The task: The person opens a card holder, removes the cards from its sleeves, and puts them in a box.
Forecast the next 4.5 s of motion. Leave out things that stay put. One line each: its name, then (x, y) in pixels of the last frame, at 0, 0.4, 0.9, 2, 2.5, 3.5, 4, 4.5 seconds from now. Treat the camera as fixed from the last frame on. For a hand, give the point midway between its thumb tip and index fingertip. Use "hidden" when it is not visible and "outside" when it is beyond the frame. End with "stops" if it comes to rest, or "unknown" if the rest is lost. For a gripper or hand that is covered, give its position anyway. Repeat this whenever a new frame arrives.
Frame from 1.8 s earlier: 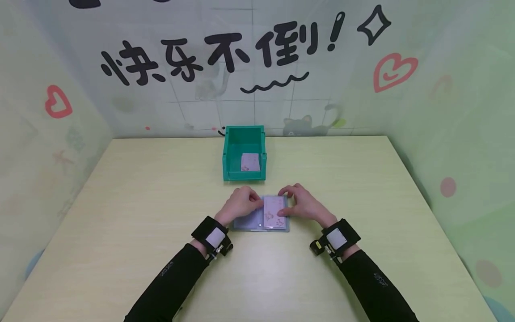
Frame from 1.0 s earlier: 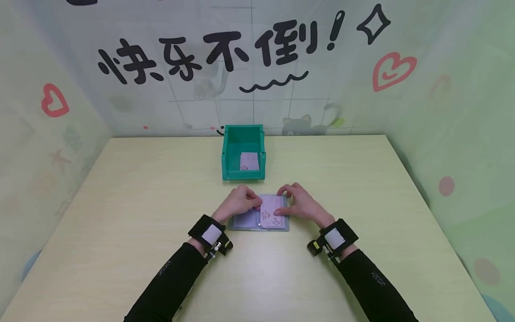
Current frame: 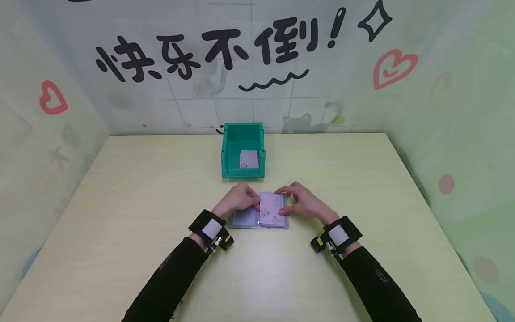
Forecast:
pink patterned card: (271, 209) (269, 208) (264, 209) (246, 173) (248, 153) (251, 157) stops
left hand: (257, 201) (258, 202) (253, 201) (237, 167) (238, 150) (245, 165) (247, 168) (249, 171)

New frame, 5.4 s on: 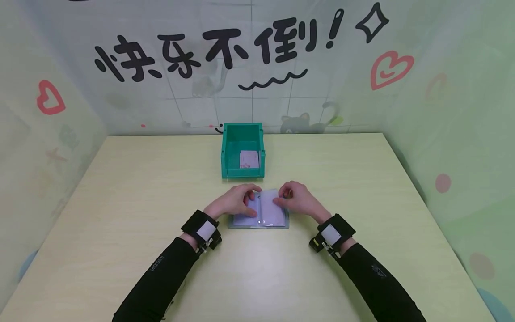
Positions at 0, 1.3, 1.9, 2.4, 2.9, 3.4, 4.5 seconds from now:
left hand: (256, 201) (241, 199) (254, 197) stops

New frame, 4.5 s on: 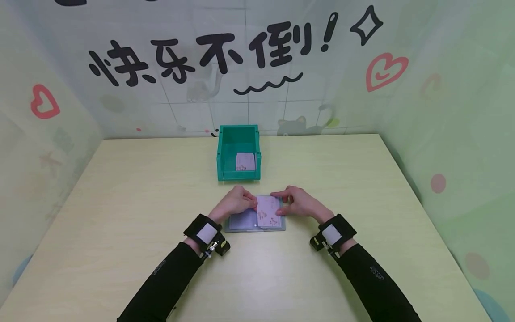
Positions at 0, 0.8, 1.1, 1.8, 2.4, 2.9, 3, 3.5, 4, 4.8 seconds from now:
pink patterned card: (268, 212) (266, 211) (262, 211) (242, 179) (242, 158) (247, 158) (247, 158) stops
left hand: (254, 202) (253, 200) (251, 201) (233, 171) (236, 156) (240, 155) (241, 157) (243, 167) (248, 172) (246, 197)

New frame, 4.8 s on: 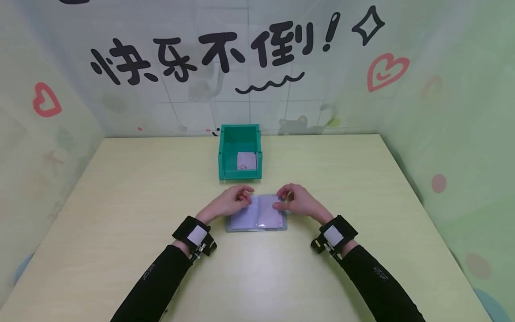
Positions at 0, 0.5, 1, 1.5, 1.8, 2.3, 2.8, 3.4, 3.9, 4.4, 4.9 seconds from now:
pink patterned card: hidden (272, 214) (272, 214) (272, 214) (272, 214) (272, 212) (271, 212) (271, 211) (270, 211) (268, 211) (259, 211)
left hand: (248, 196) (248, 195) (237, 199) (251, 201) (257, 200) (258, 201) (258, 201) (257, 203) (255, 204) (256, 204) (248, 202)
right hand: (271, 201) (258, 200) (261, 203) (272, 203) stops

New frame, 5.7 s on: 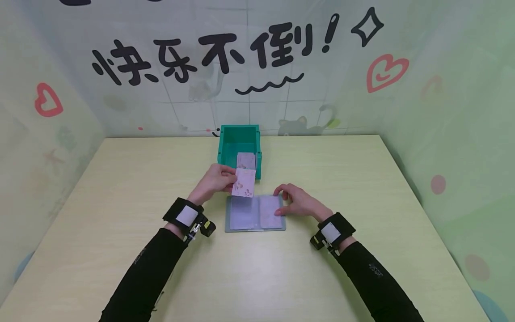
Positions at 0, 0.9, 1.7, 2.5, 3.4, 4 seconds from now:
pink patterned card: (244, 182) (245, 150) (248, 159) stops
left hand: (235, 175) (237, 146) (242, 165) (245, 170) (246, 206) (243, 204)

